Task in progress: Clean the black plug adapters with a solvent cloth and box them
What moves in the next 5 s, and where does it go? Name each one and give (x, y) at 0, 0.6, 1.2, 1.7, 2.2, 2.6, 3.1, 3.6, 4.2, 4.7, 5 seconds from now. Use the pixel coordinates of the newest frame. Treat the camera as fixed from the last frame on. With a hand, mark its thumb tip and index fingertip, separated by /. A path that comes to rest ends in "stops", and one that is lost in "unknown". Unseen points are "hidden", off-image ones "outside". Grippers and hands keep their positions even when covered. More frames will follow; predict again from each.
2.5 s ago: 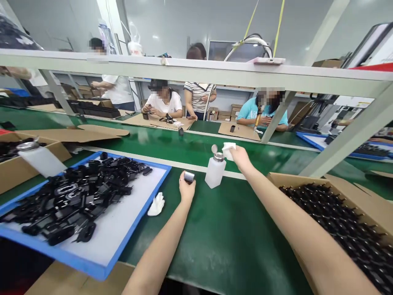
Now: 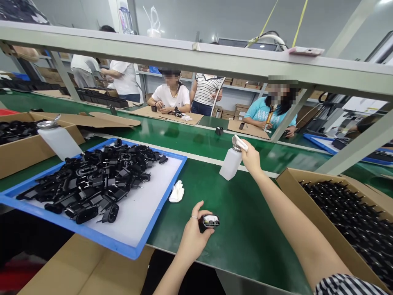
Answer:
folded white cloth: (242, 144) (240, 147) (215, 202) (221, 216) (214, 221) (208, 237) (238, 212) (246, 225) stops
black pronged plug cap: (111, 213) (111, 213) (111, 213) (111, 213) (111, 213) (111, 213) (103, 212) (149, 220) (204, 204) (197, 179) (199, 177)
left hand: (209, 227)/(203, 201) (205, 225)/(202, 204) (207, 227)/(200, 201) (208, 227)/(194, 197) (210, 227)/(196, 198) (207, 223)/(196, 197) (126, 216)/(116, 209) (143, 228)/(146, 221) (203, 231)/(202, 218) (212, 230)/(201, 204) (209, 228)/(203, 207)
right hand: (242, 148)/(239, 139) (243, 149)/(238, 141) (218, 195)/(213, 192) (220, 216)/(213, 211) (218, 222)/(208, 208) (214, 234)/(200, 223) (236, 200)/(236, 197) (220, 239)/(212, 223) (216, 230)/(215, 227) (203, 185)/(201, 173) (198, 178)/(194, 175)

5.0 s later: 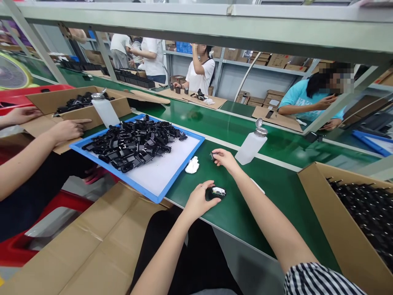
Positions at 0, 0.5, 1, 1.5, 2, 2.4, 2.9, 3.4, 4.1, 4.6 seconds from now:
black adapter body: (216, 193) (212, 193) (214, 192) (220, 191) (220, 191) (225, 189) (215, 189) (215, 190) (222, 190) (221, 188)
black pronged plug cap: (214, 156) (217, 188) (219, 188) (221, 188) (221, 188) (225, 188) (217, 187) (219, 188) (222, 188) (223, 186)
left hand: (217, 198)/(214, 181) (217, 196)/(217, 185) (217, 197)/(215, 183) (216, 194)/(215, 189) (217, 195)/(214, 191) unknown
right hand: (213, 156)/(210, 153) (220, 188)/(219, 188) (221, 195)/(219, 183) (222, 194)/(221, 190) (222, 195)/(223, 192) (224, 195)/(226, 194) (221, 192)/(221, 190) (222, 192)/(221, 189) (222, 193)/(226, 193) (221, 193)/(223, 191)

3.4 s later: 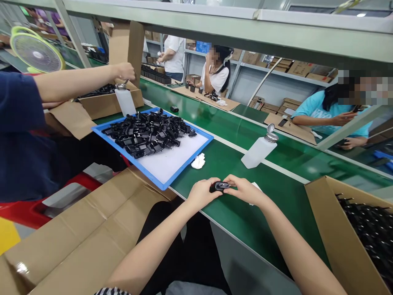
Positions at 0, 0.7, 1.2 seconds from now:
left hand: (221, 192)/(221, 182) (220, 191)/(217, 192) (222, 192)/(218, 186)

